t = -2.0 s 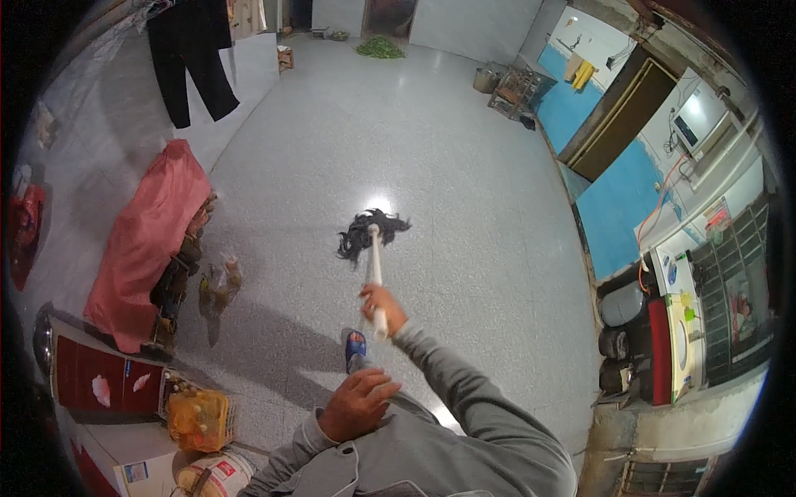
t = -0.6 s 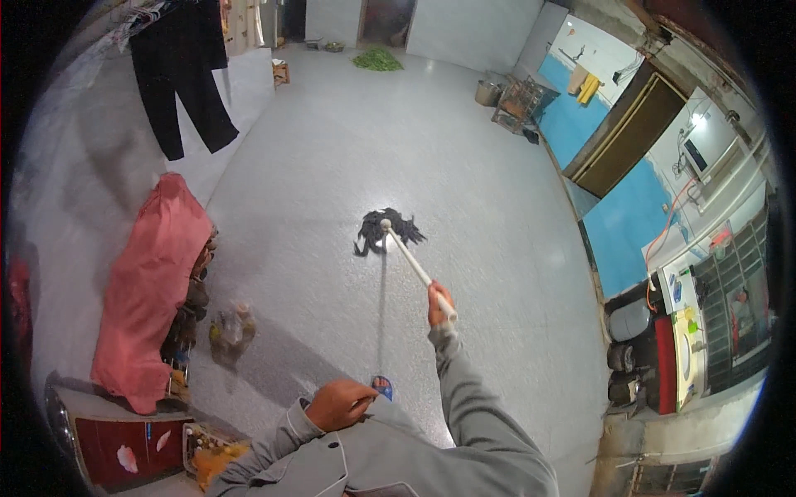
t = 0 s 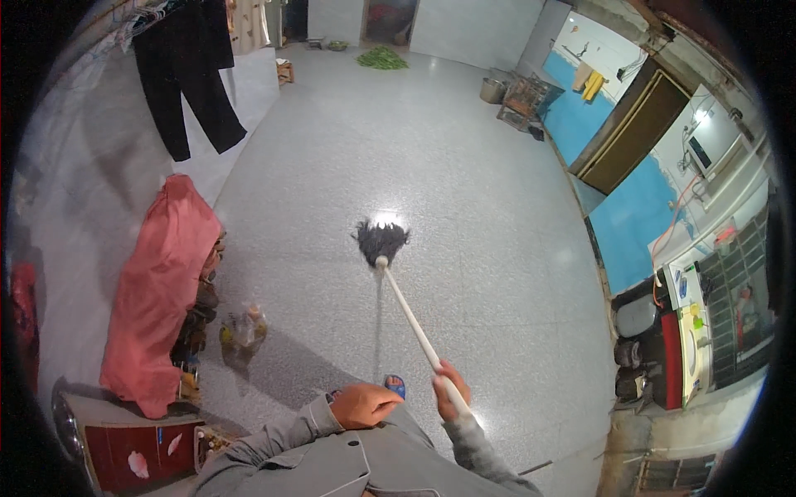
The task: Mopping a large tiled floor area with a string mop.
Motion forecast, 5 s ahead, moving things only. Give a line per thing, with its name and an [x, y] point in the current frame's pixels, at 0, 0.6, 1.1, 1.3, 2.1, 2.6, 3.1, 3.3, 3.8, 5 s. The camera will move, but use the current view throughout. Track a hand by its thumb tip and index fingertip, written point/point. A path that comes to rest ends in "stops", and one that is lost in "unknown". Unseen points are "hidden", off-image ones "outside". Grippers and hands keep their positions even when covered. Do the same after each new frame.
string mop with white handle: [393, 283] [366, 270] [380, 211] [392, 230] [385, 200] [371, 224] [358, 222] [355, 194] [362, 201] [381, 182]
left hand: [393, 407]/[398, 402] [379, 402]/[384, 396] [368, 369]/[372, 364] [394, 356]/[398, 350] [385, 332]/[386, 326] [378, 332]/[384, 331] [354, 316]/[363, 317] [338, 308]/[344, 308] [323, 302]/[330, 301] [331, 280]/[337, 278]
right hand: [437, 380]/[440, 371] [416, 343]/[412, 338] [429, 251]/[429, 249] [460, 303]/[460, 299] [432, 255]/[432, 255] [411, 334]/[415, 324] [396, 326]/[393, 322] [376, 267]/[379, 261] [405, 283]/[409, 281] [419, 238]/[423, 236]

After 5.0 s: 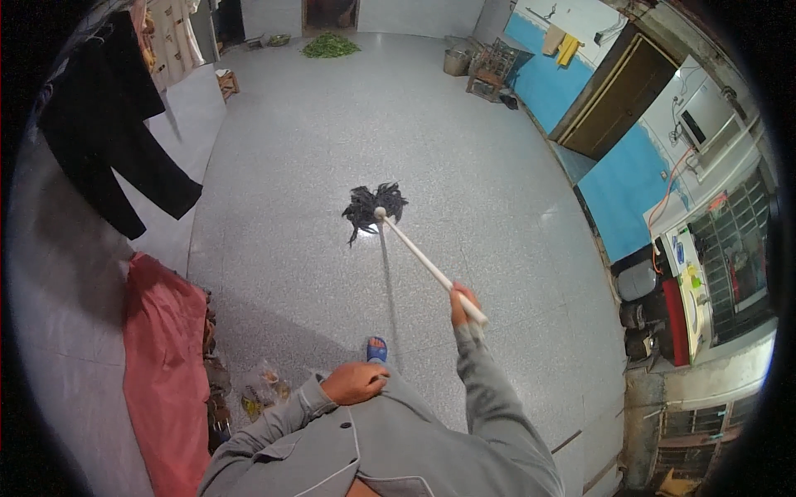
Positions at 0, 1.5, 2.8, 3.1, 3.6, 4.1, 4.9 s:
string mop with white handle: [396, 231] [307, 274] [267, 287] [249, 357] [269, 260] [277, 245] [310, 234]
left hand: [382, 383]/[385, 375] [255, 400]/[251, 392] [200, 412]/[209, 419] outside [254, 384]/[249, 373] [284, 384]/[276, 367] [275, 385]/[268, 380]
right hand: [455, 295]/[456, 289] [264, 388]/[261, 378] [368, 373]/[367, 371] [359, 374]/[358, 371] [365, 370]/[363, 368] [391, 374]/[389, 370] [361, 353]/[357, 351]

